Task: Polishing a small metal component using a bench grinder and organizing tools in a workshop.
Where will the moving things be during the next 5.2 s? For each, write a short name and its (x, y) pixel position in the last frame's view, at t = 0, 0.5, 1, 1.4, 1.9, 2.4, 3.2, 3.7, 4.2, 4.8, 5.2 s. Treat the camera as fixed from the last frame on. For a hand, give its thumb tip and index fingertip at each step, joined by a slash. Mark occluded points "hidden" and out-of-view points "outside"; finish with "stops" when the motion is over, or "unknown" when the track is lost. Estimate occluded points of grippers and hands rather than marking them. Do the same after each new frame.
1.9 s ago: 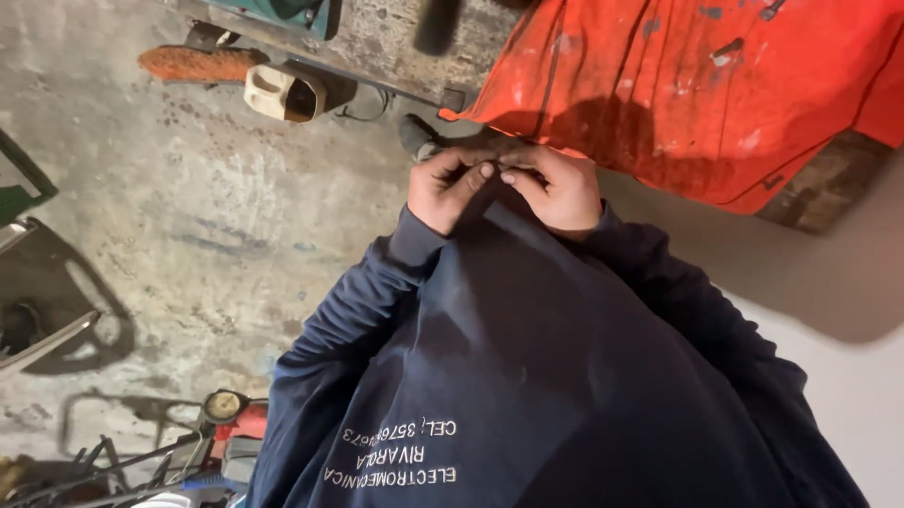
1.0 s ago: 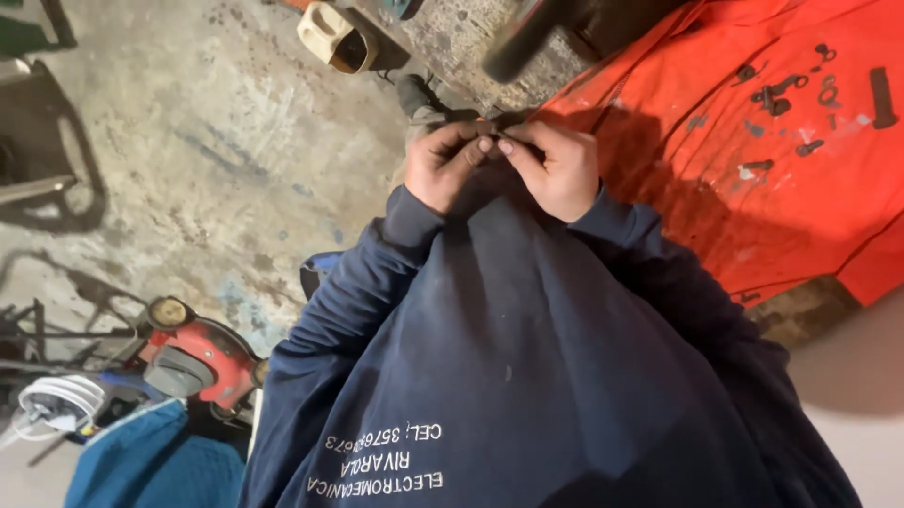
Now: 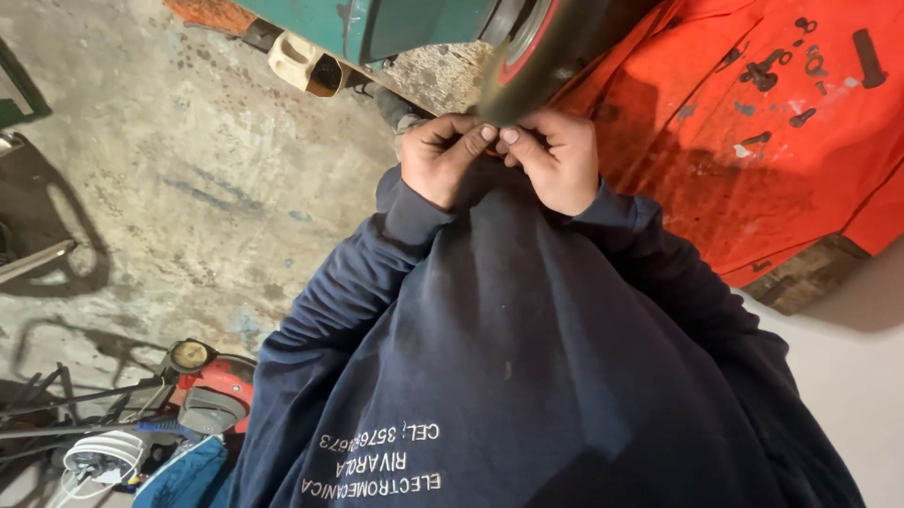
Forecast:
right hand: (508, 128)/(504, 133) (512, 121)/(500, 132) (515, 116)/(500, 131) (517, 115)/(502, 132) (518, 115)/(521, 150) (509, 127)/(500, 137) (502, 130)/(490, 143) (502, 130)/(489, 143) (504, 146)/(496, 147) (519, 133)/(510, 142) (525, 126)/(516, 132)

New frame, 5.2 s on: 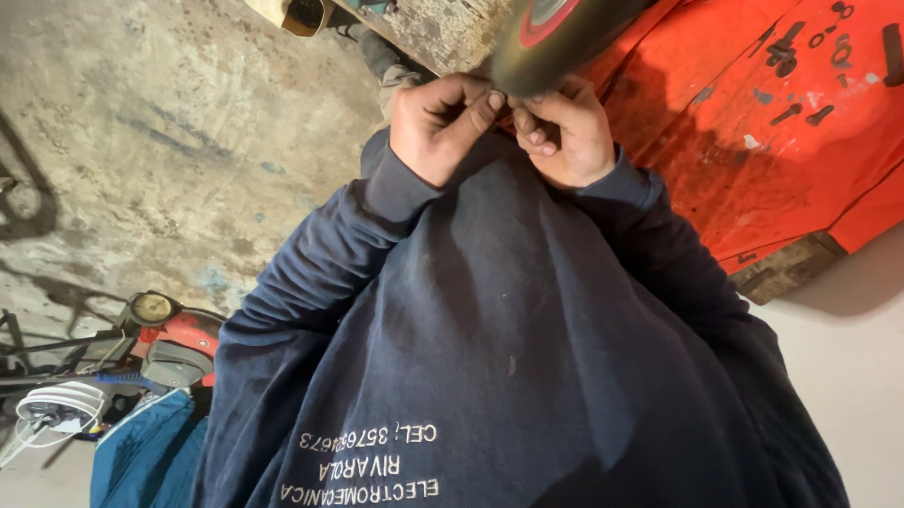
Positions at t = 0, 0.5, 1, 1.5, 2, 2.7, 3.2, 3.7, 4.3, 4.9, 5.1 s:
left hand: (496, 99)/(496, 106) (506, 101)/(508, 117) (489, 102)/(490, 101) (492, 101)/(490, 103) (500, 95)/(495, 108) (492, 97)/(489, 88) (503, 94)/(497, 93) (490, 95)/(485, 85) (490, 100)/(486, 93) (505, 95)/(498, 99) (497, 93)/(493, 94)
right hand: (537, 91)/(526, 98) (550, 91)/(548, 98) (532, 99)/(520, 109) (534, 94)/(521, 97) (542, 89)/(531, 92) (535, 85)/(522, 98) (544, 80)/(522, 97) (535, 81)/(520, 108) (533, 93)/(519, 97) (545, 81)/(526, 96) (535, 83)/(518, 95)

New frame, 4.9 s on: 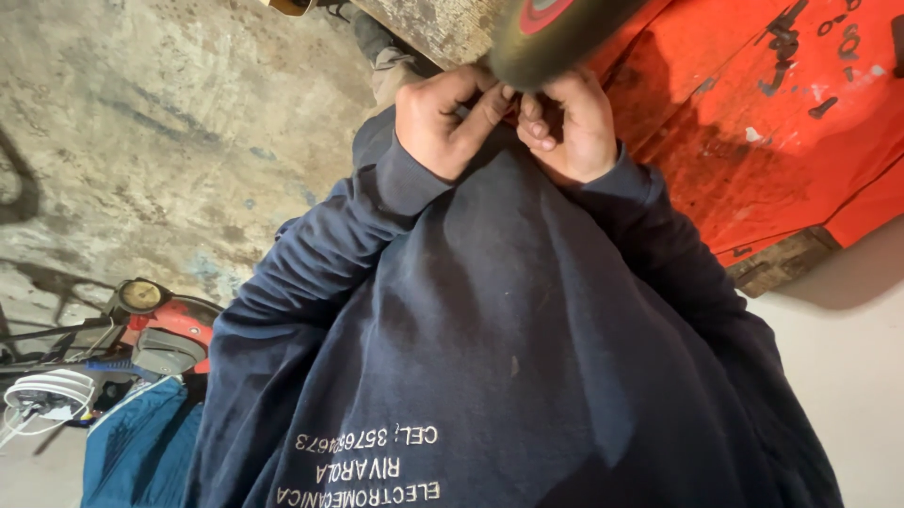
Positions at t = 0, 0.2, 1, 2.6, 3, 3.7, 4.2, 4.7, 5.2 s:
small metal bolt: hidden hidden hidden hidden hidden hidden (637, 135) (507, 126) (482, 76)
left hand: (507, 89)/(499, 92) (498, 86)/(494, 87) (490, 83)/(487, 77) (495, 104)/(498, 87) (502, 127)/(507, 104) (599, 158)/(638, 114) (577, 159)/(586, 122) (493, 133)/(495, 112) (462, 87)/(467, 60)
right hand: (548, 73)/(527, 89) (537, 75)/(520, 87) (528, 73)/(510, 87) outside unknown

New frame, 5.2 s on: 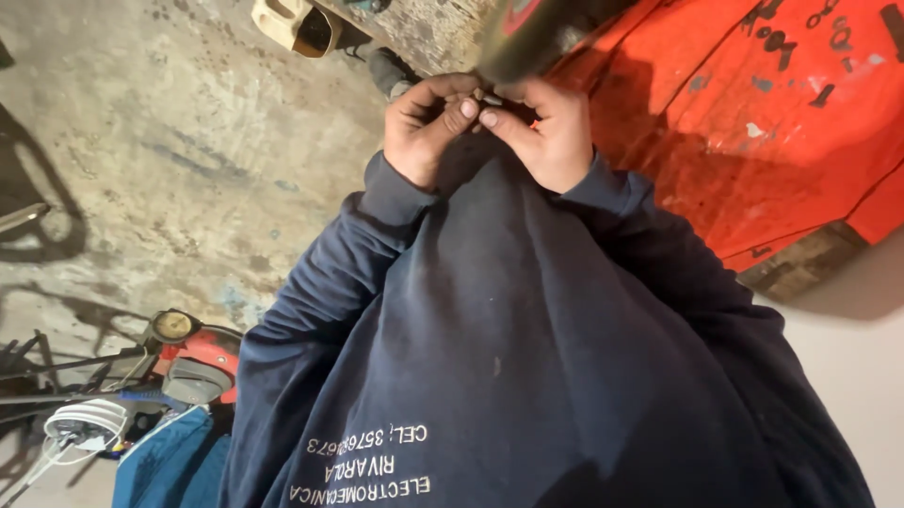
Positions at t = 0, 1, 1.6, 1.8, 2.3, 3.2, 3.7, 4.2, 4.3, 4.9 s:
small metal bolt: (487, 97) (500, 91) stops
left hand: (469, 108)/(474, 84) (488, 96)/(493, 83) (489, 90)/(505, 98) (487, 88)/(504, 104) (494, 88)/(506, 97) (490, 93)/(493, 90) (494, 92)/(501, 84) (490, 96)/(492, 88) stops
right hand: (488, 111)/(497, 93) (510, 91)/(502, 100) (516, 84)/(506, 110) (520, 78)/(504, 103) (526, 82)/(513, 98) (524, 83)/(524, 113) (525, 80)/(525, 113) (507, 90)/(509, 84) (509, 88)/(509, 87) (519, 83)/(509, 103)

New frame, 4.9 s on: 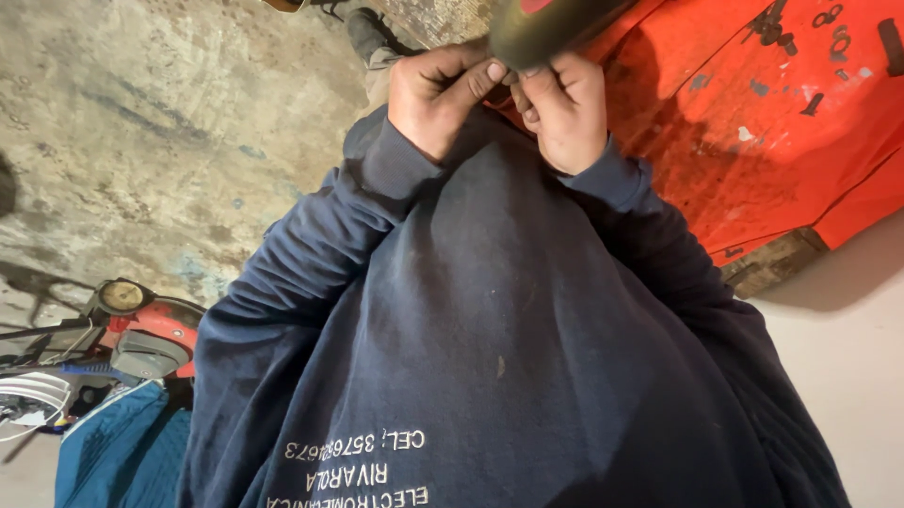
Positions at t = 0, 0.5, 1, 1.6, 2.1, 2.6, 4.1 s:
left hand: (498, 69)/(504, 68) (495, 72)/(503, 69) (505, 70)/(509, 86) (496, 72)/(501, 89) (485, 69)/(494, 74) (479, 91)/(478, 57) (501, 77)/(498, 74)
right hand: (529, 62)/(514, 84) (516, 71)/(504, 86) (526, 68)/(513, 85) (519, 72)/(503, 86) (512, 66)/(498, 77) (524, 78)/(516, 92) (544, 75)/(532, 86)

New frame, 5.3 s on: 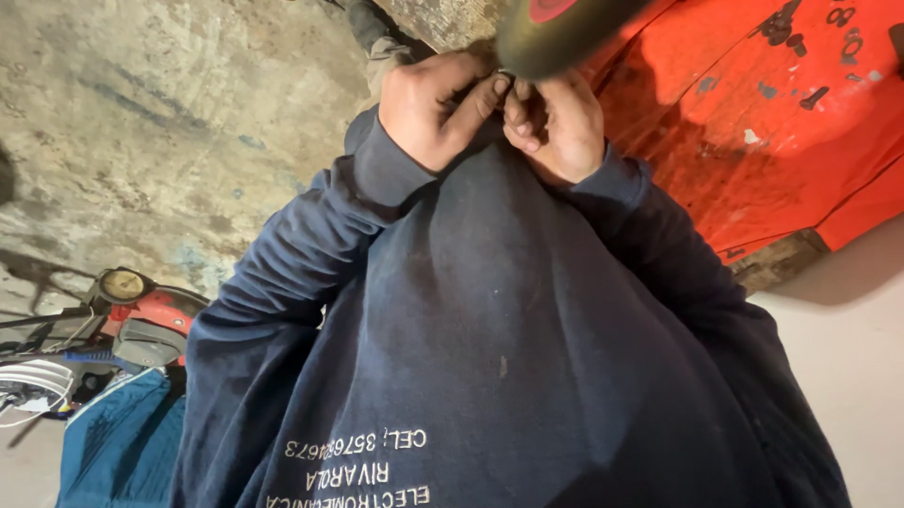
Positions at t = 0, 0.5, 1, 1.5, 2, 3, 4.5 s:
right hand: (549, 65)/(531, 90) (552, 67)/(528, 81) (542, 64)/(526, 90) (552, 60)/(530, 85) (549, 76)/(524, 88) (548, 70)/(525, 98) (529, 73)/(513, 90)

